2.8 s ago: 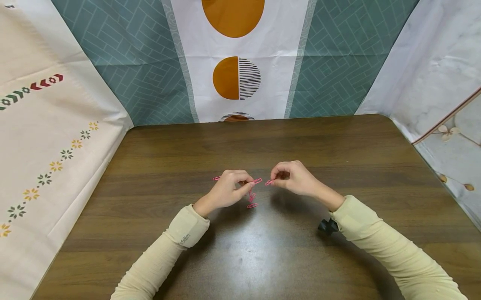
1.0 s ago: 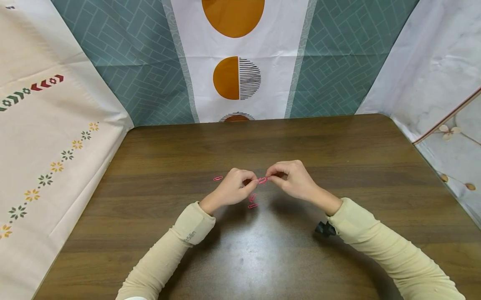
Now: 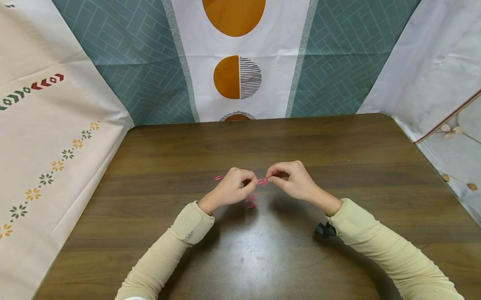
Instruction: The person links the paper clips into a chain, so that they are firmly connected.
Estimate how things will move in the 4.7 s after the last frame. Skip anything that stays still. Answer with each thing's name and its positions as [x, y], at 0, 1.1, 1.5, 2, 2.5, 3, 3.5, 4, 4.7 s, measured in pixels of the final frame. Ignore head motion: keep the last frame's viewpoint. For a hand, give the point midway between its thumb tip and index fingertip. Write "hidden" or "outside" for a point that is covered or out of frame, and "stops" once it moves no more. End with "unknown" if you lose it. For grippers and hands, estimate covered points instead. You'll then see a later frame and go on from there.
pink paper clip chain: [259, 182] [257, 187] [253, 187] [256, 188] [244, 186] [240, 185] stops
pink paper clip: [265, 181] [264, 177] [261, 174] [258, 171] [253, 171] [247, 169] stops
left hand: [252, 186] [254, 189] [258, 179] [255, 175] [247, 176] [242, 175] stops
right hand: [266, 180] [265, 174] [262, 172] [260, 171] [260, 179] [253, 191] [252, 197] [254, 198] [257, 192]

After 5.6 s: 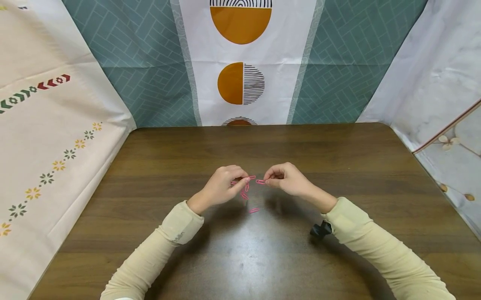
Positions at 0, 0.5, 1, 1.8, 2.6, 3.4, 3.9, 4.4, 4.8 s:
right hand: [263, 183] [262, 176] [260, 176] [261, 177] [263, 180] [259, 177] [258, 175] [259, 185] [257, 203]

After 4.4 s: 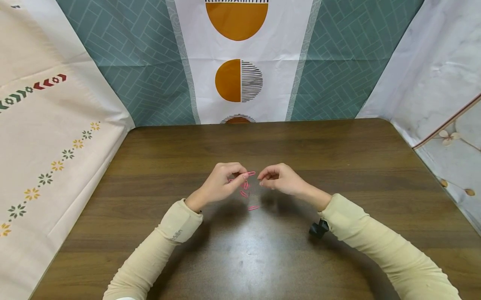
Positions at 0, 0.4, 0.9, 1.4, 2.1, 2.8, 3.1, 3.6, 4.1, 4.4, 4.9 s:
pink paper clip chain: [243, 190] [242, 190] [240, 192] [240, 194] [244, 191] [240, 190] [240, 191] [237, 197] [235, 197] [234, 199] [233, 200]
pink paper clip: [253, 208] [253, 208] [253, 208] [254, 210] [255, 205] [256, 197] [259, 193] [258, 185] [258, 180] stops
right hand: [257, 183] [255, 201] [254, 211] [254, 212] [257, 207] [259, 198] [260, 192] [260, 184] [260, 180] stops

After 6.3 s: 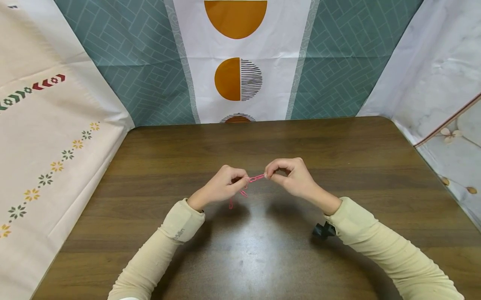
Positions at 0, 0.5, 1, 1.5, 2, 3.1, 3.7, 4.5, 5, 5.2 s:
pink paper clip chain: [232, 200] [240, 193] [252, 188] [250, 187] [240, 186] stops
pink paper clip: [260, 177] [257, 174] [254, 173] [255, 169] [249, 168] stops
pink paper clip: [245, 185] [245, 185] [245, 185] [245, 185] [245, 185] [245, 185] [247, 182] [254, 182] [258, 179] [260, 178]
left hand: [244, 185] [247, 184] [250, 175] [251, 176] [242, 174] stops
right hand: [266, 177] [262, 175] [260, 175] [259, 171] [255, 171] [242, 185] [246, 187] [252, 183] [257, 181] [258, 180]

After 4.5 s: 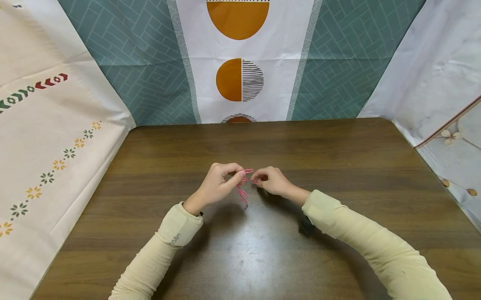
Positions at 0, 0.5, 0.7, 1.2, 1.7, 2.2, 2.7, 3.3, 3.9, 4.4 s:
pink paper clip chain: [240, 190] [241, 189] [240, 189] [242, 189] [243, 190] [244, 191] [245, 190] [245, 191] [244, 191] [250, 190]
pink paper clip: [256, 182] [260, 179] [262, 178] [264, 177] [263, 176] [262, 173] [261, 172] [263, 172] [266, 171] [260, 170]
left hand: [242, 177] [243, 177] [243, 177] [244, 178] [246, 179] [248, 180] [250, 180] [250, 180] [249, 182] [253, 183]
right hand: [253, 183] [258, 182] [259, 181] [264, 179] [264, 177] [264, 173] [262, 173] [264, 173] [267, 172] [260, 170]

